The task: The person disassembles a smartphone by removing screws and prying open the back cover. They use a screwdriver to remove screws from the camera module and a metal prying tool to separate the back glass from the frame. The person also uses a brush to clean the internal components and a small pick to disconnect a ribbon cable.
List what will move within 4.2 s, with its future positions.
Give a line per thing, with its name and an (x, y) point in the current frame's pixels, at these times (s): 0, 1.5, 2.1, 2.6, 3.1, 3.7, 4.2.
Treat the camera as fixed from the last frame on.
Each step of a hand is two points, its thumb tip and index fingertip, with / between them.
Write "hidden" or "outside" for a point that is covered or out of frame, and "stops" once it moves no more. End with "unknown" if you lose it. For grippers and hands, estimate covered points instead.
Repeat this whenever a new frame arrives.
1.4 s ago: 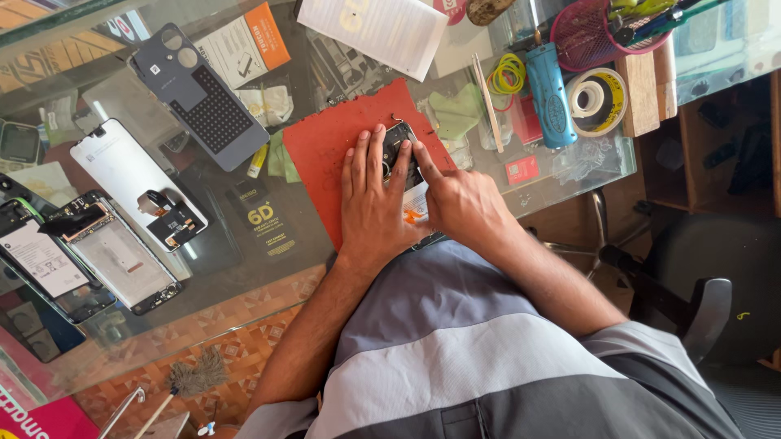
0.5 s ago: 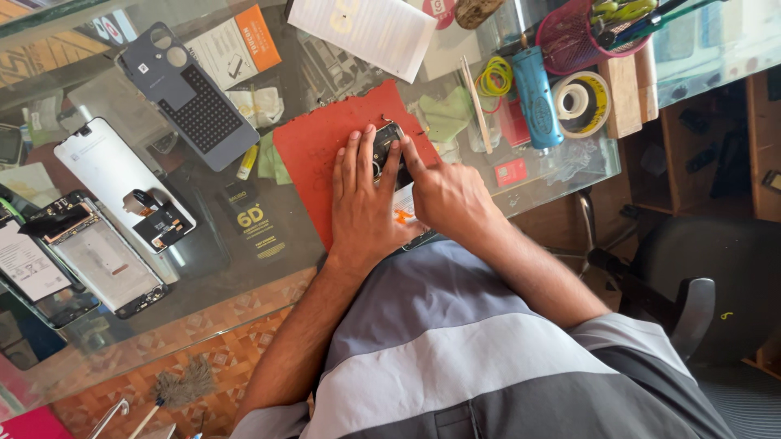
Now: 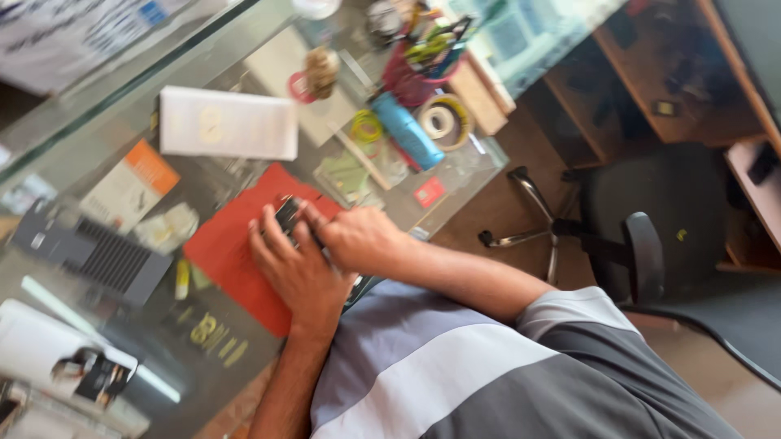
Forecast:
opened smartphone with exposed cameras: (312, 241) (298, 230) stops
left hand: (344, 236)/(299, 213) (331, 231)/(323, 192) stops
right hand: (327, 246)/(307, 202) (366, 228)/(341, 191) (356, 232)/(335, 194) (346, 238)/(342, 193) (355, 230)/(334, 188) (363, 216)/(328, 186) (364, 217)/(330, 187)

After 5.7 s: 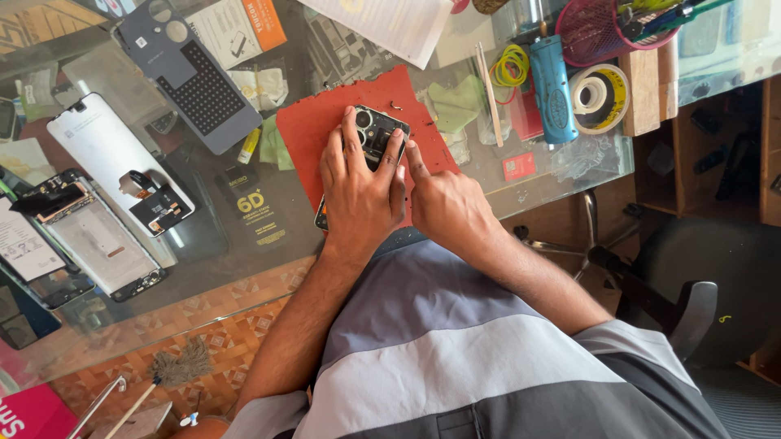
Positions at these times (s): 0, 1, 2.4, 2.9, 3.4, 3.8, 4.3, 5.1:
opened smartphone with exposed cameras: (365, 163) (365, 166) (365, 162) (349, 169) (347, 167) (346, 166) (348, 167) (350, 175)
left hand: (399, 169)/(398, 131) (398, 169)/(394, 130) (402, 167)/(392, 133) (390, 174)/(392, 142) (390, 174)/(391, 144) (389, 173)/(390, 145) (390, 172)/(390, 144) (392, 189)/(402, 162)
right hand: (418, 194)/(419, 139) (421, 181)/(409, 131) (418, 161)/(391, 120) (423, 179)/(400, 134) (415, 169)/(392, 125) (407, 152)/(379, 120) (413, 161)/(386, 121) (434, 206)/(421, 159)

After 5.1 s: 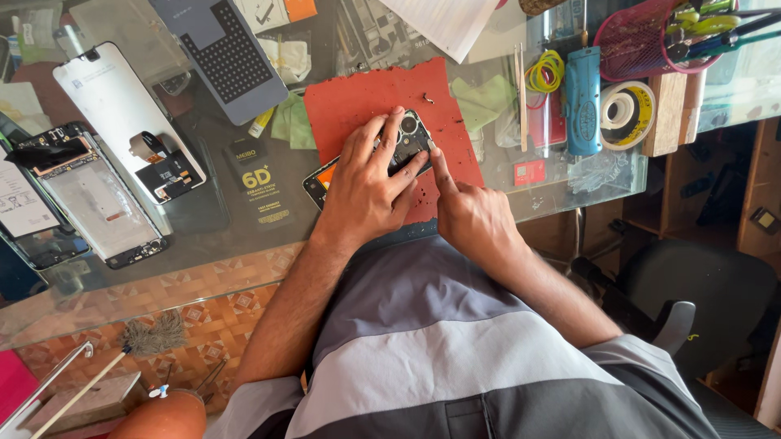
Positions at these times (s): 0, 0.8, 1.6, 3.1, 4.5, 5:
right hand: (449, 203)/(442, 154) (438, 178)/(429, 129) (435, 169)/(422, 125) (446, 151)/(427, 131) (448, 169)/(426, 124) (449, 178)/(427, 131)

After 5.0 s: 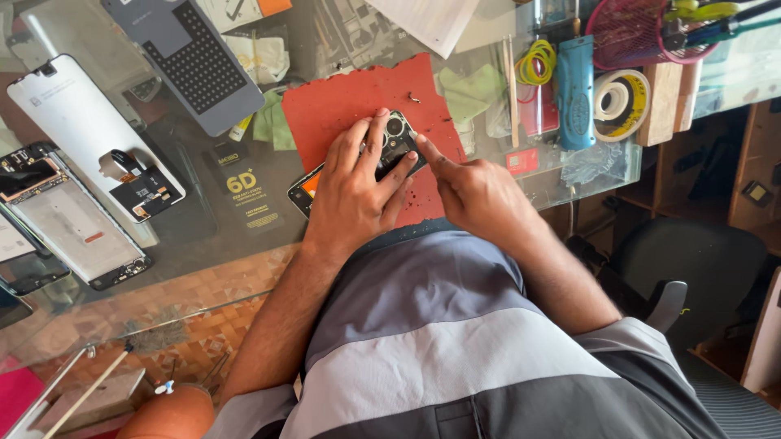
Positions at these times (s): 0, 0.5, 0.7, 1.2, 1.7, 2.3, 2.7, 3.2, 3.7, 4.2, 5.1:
opened smartphone with exposed cameras: (360, 165) (368, 167) (370, 167) (366, 167) (361, 173) (361, 169) (361, 166) (362, 166) (362, 164) (360, 164) (367, 179)
green toothbrush: (742, 29) (742, 29) (742, 29) (583, 84) (425, 137) (437, 165) (428, 178) (442, 178) (465, 186) (490, 156) (490, 156)
left hand: (410, 177)/(415, 151) (416, 177)/(419, 148) (416, 176)/(412, 138) (414, 175)/(394, 124) (412, 176)/(390, 126) (411, 175)/(391, 123) (408, 175)/(387, 123) (408, 174)/(390, 120) (409, 170)/(388, 120) (434, 153)/(424, 139) (434, 142)/(420, 142)
right hand: (444, 183)/(420, 136) (644, 74)/(662, 56) (748, 16)/(766, 16) (583, 115)/(571, 101) (438, 158)/(407, 117) (450, 183)/(420, 137) (436, 191)/(408, 150) (455, 194)/(429, 150) (480, 200)/(457, 159) (525, 135)/(541, 97) (513, 10)/outside

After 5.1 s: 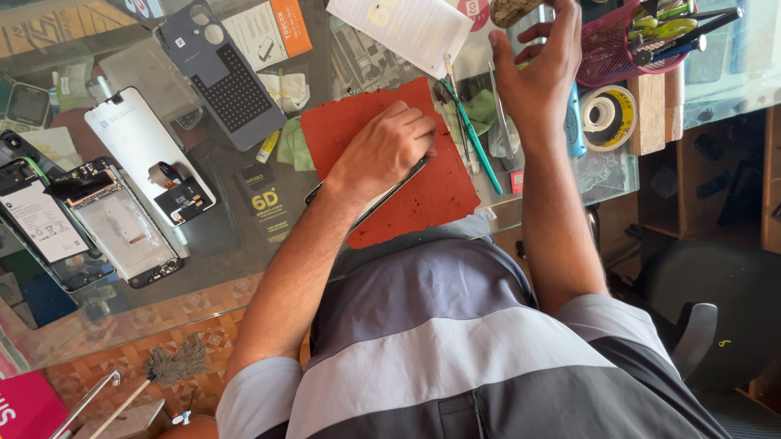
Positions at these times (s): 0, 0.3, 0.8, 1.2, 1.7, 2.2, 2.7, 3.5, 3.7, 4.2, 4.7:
opened smartphone with exposed cameras: (371, 183) (371, 183) (366, 169) (365, 171) (366, 170) (372, 175) (375, 171) (358, 170) (358, 169) (357, 167) (339, 154)
grimy squeeze bottle with nozzle: (515, 9) (514, 9) (484, 157) (465, 178) (467, 184) (486, 209) (484, 205) (464, 205) (453, 205) (456, 237) (442, 249)
left hand: (431, 149)/(419, 149) (400, 109)/(385, 119) (410, 193)/(364, 131) (400, 192)/(373, 136) (403, 192)/(371, 136) (386, 213)/(349, 148) (390, 204)/(344, 142) (359, 162)/(333, 150) (360, 161)/(335, 149) (359, 159)/(335, 147) (336, 156)/(309, 139)
right hand: (497, 35)/outside (500, 14)/outside (477, 170)/(488, 134) (455, 193)/(463, 152) (456, 196)/(464, 155) (477, 222)/(489, 183) (469, 218)/(482, 181) (453, 215)/(464, 175) (445, 218)/(453, 178) (452, 252)/(453, 214) (437, 266)/(436, 223)

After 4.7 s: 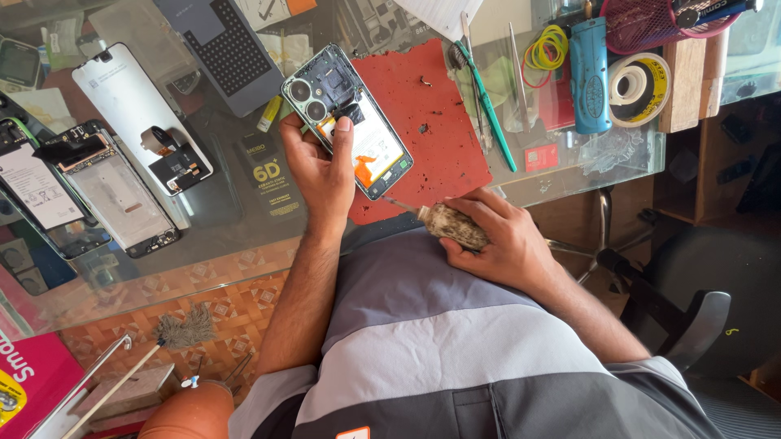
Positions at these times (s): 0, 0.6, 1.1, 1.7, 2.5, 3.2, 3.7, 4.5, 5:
opened smartphone with exposed cameras: (348, 122) (352, 125) (379, 146) (388, 158) (388, 155) (389, 153) (381, 158) (368, 161) (367, 160)
green toothbrush: (487, 107) (487, 107) (487, 107) (487, 88) (363, 126) (385, 123) (411, 127) (324, 49) (379, 56)
grimy squeeze bottle with nozzle: (454, 226) (502, 187) outside outside stops
left hand: (345, 124)/(317, 105) (348, 125)/(319, 105) (378, 133)/(335, 101) (376, 117)/(351, 94) (377, 113)/(354, 91) (374, 110)/(351, 87) (370, 116)/(349, 92) (375, 117)/(359, 88) (372, 118)/(358, 93)
right hand: (448, 244)/(449, 198) (495, 197)/(506, 160) outside (478, 88)/(497, 77) (419, 131)/(386, 83) (429, 142)/(394, 97) (435, 138)/(396, 97) (410, 126)/(360, 89) (423, 115)/(373, 77)

